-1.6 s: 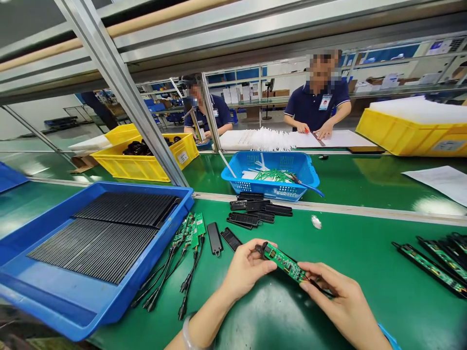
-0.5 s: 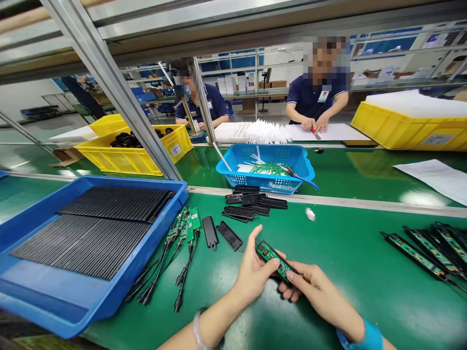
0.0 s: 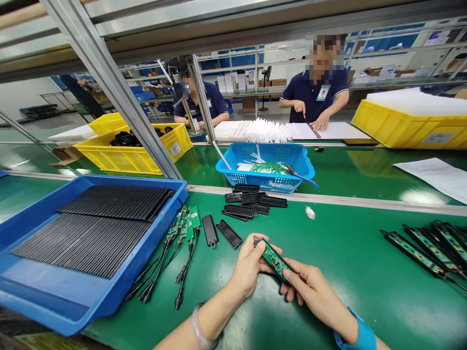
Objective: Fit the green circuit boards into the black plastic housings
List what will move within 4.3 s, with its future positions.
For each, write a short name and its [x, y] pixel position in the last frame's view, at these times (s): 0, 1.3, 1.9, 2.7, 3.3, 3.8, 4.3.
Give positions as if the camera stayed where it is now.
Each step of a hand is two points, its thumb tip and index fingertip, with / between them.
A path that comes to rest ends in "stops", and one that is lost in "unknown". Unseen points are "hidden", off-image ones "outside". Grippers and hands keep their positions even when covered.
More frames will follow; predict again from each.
green circuit board with cable: [276, 261] [272, 257] [278, 292] [278, 269] [271, 256] [269, 250] hidden
black plastic housing: [275, 262] [274, 258] [281, 290] [284, 274] [274, 260] [269, 254] [308, 245]
left hand: [267, 239]/[265, 240] [278, 252]/[258, 223] [290, 291]/[291, 250] [286, 286]/[288, 252] unknown
right hand: [280, 268]/[272, 266] [283, 274]/[294, 288] [289, 274]/[281, 267] [286, 272]/[280, 271] [287, 251]/[287, 257] [297, 226]/[293, 223] [314, 253]/[307, 234]

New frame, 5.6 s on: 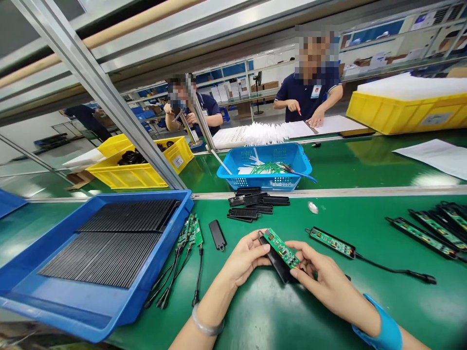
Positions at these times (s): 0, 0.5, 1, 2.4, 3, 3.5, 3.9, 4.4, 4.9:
green circuit board with cable: [282, 248] [282, 245] [279, 248] [271, 245] [273, 246] [273, 249] [283, 284] [283, 286] [285, 261]
black plastic housing: [277, 261] [281, 248] [279, 250] [271, 247] [273, 248] [273, 251] [283, 283] [283, 286] [284, 262]
left hand: [274, 246]/[272, 235] [275, 244]/[267, 225] [280, 245]/[265, 223] [273, 241]/[259, 227] [275, 244]/[260, 226] [277, 244]/[264, 222] [291, 280]/[295, 246] [292, 283]/[300, 253] [286, 256]/[275, 236]
right hand: [293, 268]/[284, 247] [294, 262]/[286, 244] [291, 266]/[284, 243] [288, 262]/[294, 273] [289, 260]/[298, 274] [285, 273]/[298, 280] [293, 265]/[282, 259] [291, 266]/[288, 269] [313, 204]/[314, 209]

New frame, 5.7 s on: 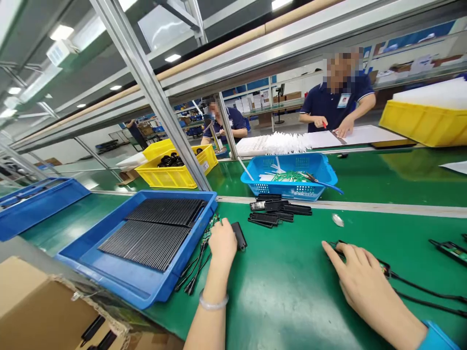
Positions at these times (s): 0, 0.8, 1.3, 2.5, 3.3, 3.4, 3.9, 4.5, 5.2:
black plastic housing: [341, 253] [357, 265] stops
green circuit board with cable: [215, 225] [319, 266] [305, 252] [298, 253] [294, 250] [294, 250] [293, 252] [296, 252] [308, 294]
black plastic housing: [239, 235] [240, 234] [290, 250] [297, 256] [294, 253] [294, 253] [293, 254] [295, 255] [308, 295]
left hand: [232, 234]/[230, 224] [232, 242]/[247, 233] [292, 250]/[286, 227] [305, 254]/[287, 229] [298, 248]/[280, 228] [298, 248]/[280, 228] [297, 249]/[280, 228] [299, 250]/[282, 228] [316, 296]/[318, 262]
right hand: [347, 267]/[325, 246] [312, 264]/[308, 267] [316, 272]/[311, 252] [311, 274]/[303, 249] [307, 277]/[321, 291] [307, 278]/[319, 290] [308, 272]/[312, 288] [310, 267]/[316, 283] [314, 277]/[307, 276]

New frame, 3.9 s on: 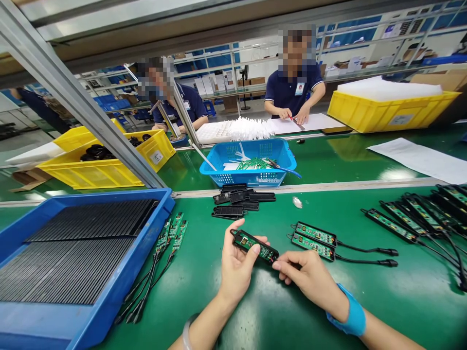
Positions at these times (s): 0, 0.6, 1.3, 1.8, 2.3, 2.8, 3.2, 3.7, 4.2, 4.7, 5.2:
green circuit board with cable: [256, 248] [258, 248] [271, 288] [269, 293] [270, 264] [272, 264] [299, 254] [313, 255] stops
black plastic housing: [256, 250] [258, 250] [271, 288] [269, 293] [270, 265] [271, 265] [299, 255] [313, 256] stops
green circuit board with cable: hidden hidden hidden hidden hidden hidden [176, 237] [195, 231] [270, 250] [289, 241] [266, 242]
black plastic housing: hidden hidden hidden hidden hidden hidden hidden hidden [228, 212] [231, 221] [251, 252]
left hand: [260, 243]/[243, 223] [261, 244]/[245, 222] [279, 285]/[281, 249] [278, 286]/[287, 257] [272, 254]/[264, 238] [266, 244]/[265, 246] [245, 238]/[247, 230] [195, 238]/[188, 229] [232, 228]/[235, 214] [229, 227]/[229, 230] [255, 235]/[260, 235]
right hand: [272, 263]/[276, 277] [273, 258]/[279, 272] [277, 267]/[271, 267] [277, 266]/[277, 275] [299, 198]/[299, 204] [273, 272]/[267, 253] [312, 260]/[300, 250] [283, 272]/[277, 269] [272, 262]/[268, 267] [289, 239]/[280, 248] [275, 262]/[270, 238]

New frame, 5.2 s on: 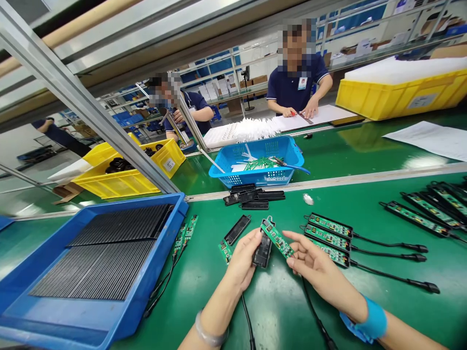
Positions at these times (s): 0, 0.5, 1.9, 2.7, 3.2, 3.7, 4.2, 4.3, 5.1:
green circuit board with cable: [277, 239] [275, 242] [273, 248] [267, 242] [270, 243] [286, 282] [287, 285] [286, 286] [282, 275]
black plastic housing: [263, 250] [274, 246] [273, 250] [267, 244] [270, 246] [287, 282] [288, 286] [287, 286] [283, 275]
left hand: [265, 233]/[272, 233] [275, 244]/[256, 217] [280, 246]/[257, 221] [270, 239]/[251, 218] [272, 242]/[255, 220] [291, 276]/[289, 243] [292, 280]/[297, 249] [289, 278]/[296, 249] [285, 268]/[287, 248]
right hand: [287, 259]/[282, 235] [290, 258]/[283, 243] [281, 257]/[272, 249] [282, 259]/[291, 267] [282, 258]/[293, 268] [291, 259]/[279, 255] [291, 263]/[285, 265] [290, 263]/[287, 268] [277, 250]/[279, 255]

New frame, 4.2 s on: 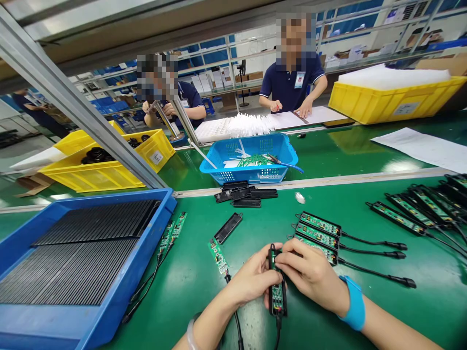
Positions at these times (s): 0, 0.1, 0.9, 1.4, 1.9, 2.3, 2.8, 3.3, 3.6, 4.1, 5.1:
green circuit board with cable: [277, 284] [276, 285] [271, 275] [270, 276] [287, 260] [298, 250] stops
black plastic housing: [277, 284] [277, 285] [272, 275] [270, 276] [292, 262] [298, 251] stops
green circuit board with cable: [218, 257] [218, 257] [218, 257] [218, 257] [218, 257] [222, 260] [227, 264] [274, 237] [266, 244] stops
black plastic housing: [228, 227] [228, 227] [228, 227] [228, 227] [228, 227] [230, 226] [207, 221] [244, 235] [259, 244] [265, 244] [267, 245]
left hand: [283, 279]/[288, 248] [280, 277]/[287, 248] [276, 267]/[279, 247] [273, 270]/[280, 244] [286, 265]/[280, 250] [234, 234]/[234, 218] [213, 217]/[214, 210] [244, 226]/[243, 216] [260, 241]/[256, 223] [264, 242]/[251, 222] [271, 245]/[248, 214]
right hand: [282, 262]/[276, 264] [281, 263]/[278, 268] [269, 249]/[270, 254] [302, 194]/[302, 199] [301, 274]/[289, 262] [322, 260]/[297, 243] [235, 280]/[240, 275] [289, 258]/[302, 267] [283, 269]/[287, 264] [286, 260]/[281, 247] [285, 260]/[280, 246]

